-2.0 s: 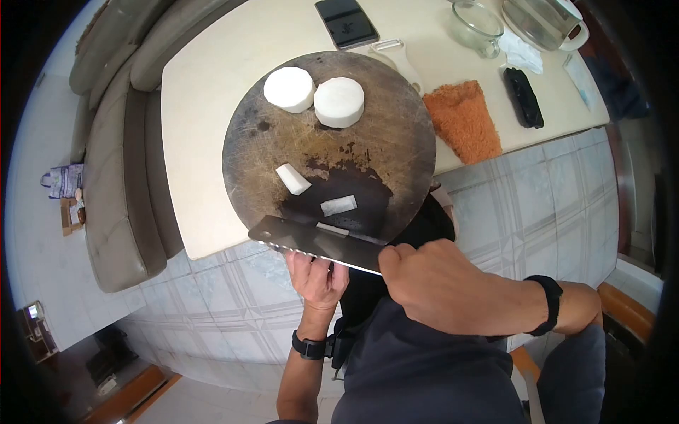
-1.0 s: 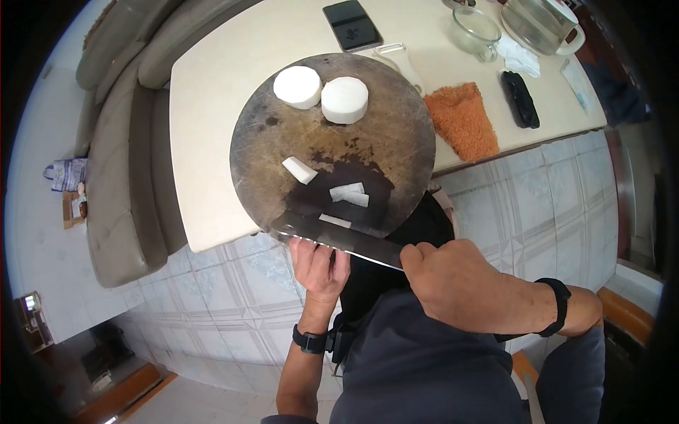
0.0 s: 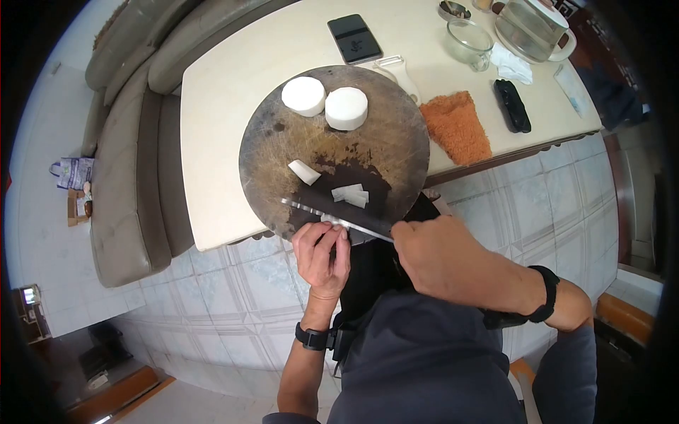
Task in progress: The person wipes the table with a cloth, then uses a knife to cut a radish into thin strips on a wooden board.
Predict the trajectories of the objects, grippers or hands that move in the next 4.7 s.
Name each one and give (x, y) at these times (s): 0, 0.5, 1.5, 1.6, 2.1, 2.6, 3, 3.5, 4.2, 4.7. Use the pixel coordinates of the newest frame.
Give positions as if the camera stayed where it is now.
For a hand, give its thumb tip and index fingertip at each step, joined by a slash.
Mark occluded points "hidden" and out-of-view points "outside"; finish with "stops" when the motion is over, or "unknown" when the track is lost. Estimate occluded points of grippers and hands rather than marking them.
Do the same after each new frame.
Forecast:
steel cleaver with black handle: (342, 216) (339, 235) (340, 221) (346, 211) (343, 236) (325, 224) (354, 204) (369, 195) (372, 207) (377, 210)
left hand: (340, 231)/(337, 230) (339, 236)/(335, 233) (339, 231)/(336, 230) (339, 230)/(337, 228) (338, 238)/(333, 235) (337, 234)/(333, 233) (338, 231)/(332, 227) (336, 234)/(339, 218) (323, 222)/(320, 207) (321, 227)/(315, 207)
right hand: (413, 258)/(413, 249) (417, 276)/(416, 266) (404, 253)/(401, 245) (411, 247)/(410, 238) (419, 276)/(418, 266) (393, 260)/(391, 249) (407, 242)/(417, 241) (415, 238)/(429, 253) (416, 250)/(428, 265) (417, 252)/(427, 265)

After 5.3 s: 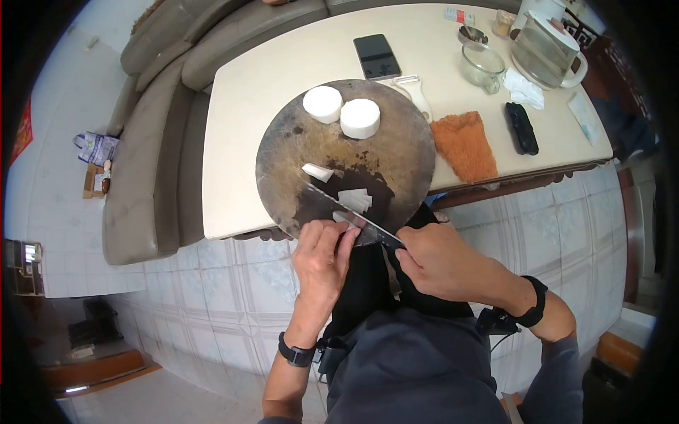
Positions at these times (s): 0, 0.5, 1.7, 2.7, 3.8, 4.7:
steel cleaver with black handle: (358, 218) (358, 215) (345, 210) (360, 214) (349, 214) (351, 219)
right hand: (399, 255)/(413, 258) (405, 250)/(418, 251) (400, 246)/(407, 239) (421, 250)/(429, 248) (411, 248)/(416, 245) (416, 258)/(422, 253)

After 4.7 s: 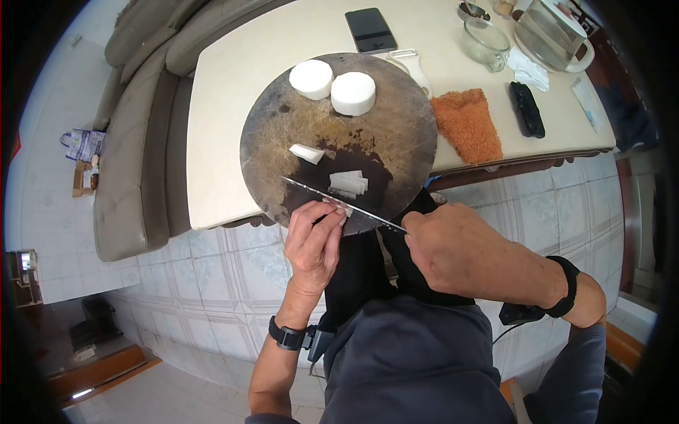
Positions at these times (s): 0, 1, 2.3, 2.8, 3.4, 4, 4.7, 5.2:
steel cleaver with black handle: (345, 206) (314, 192) (342, 189) (337, 206) (337, 224) (321, 225) stops
left hand: (338, 219)/(340, 211) (338, 220)/(338, 214) (318, 215)/(316, 210) (334, 226)/(335, 219) (333, 231)/(330, 225) stops
right hand: (419, 249)/(425, 243) (376, 230)/(380, 221) (400, 228)/(412, 232) (400, 249)/(411, 248) (407, 265)/(413, 261) (401, 275)/(399, 264) (402, 268)/(402, 260) (396, 275)/(397, 264)

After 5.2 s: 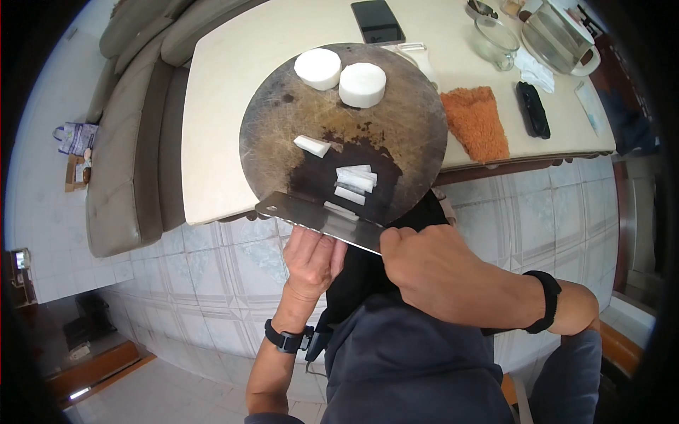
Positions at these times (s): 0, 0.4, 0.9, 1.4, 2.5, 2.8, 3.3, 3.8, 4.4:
steel cleaver with black handle: (324, 223) (326, 196) (334, 222) (306, 204) (378, 171) (431, 150) (417, 190) (395, 219) (389, 217)
left hand: (338, 231)/(334, 226) (340, 225)/(340, 221) (339, 229)/(337, 224) (339, 228)/(338, 223) (334, 205)/(337, 192) (343, 187)/(339, 170) (328, 209)/(326, 191) (329, 228)/(332, 217) (337, 244)/(339, 227)
right hand: (406, 274)/(408, 263) (391, 236)/(395, 231) (417, 263)/(416, 255) (376, 237)/(376, 228) (423, 227)/(427, 246) (458, 207)/(455, 223) (463, 245)/(466, 262) (466, 266)/(477, 264) (451, 267)/(465, 267)

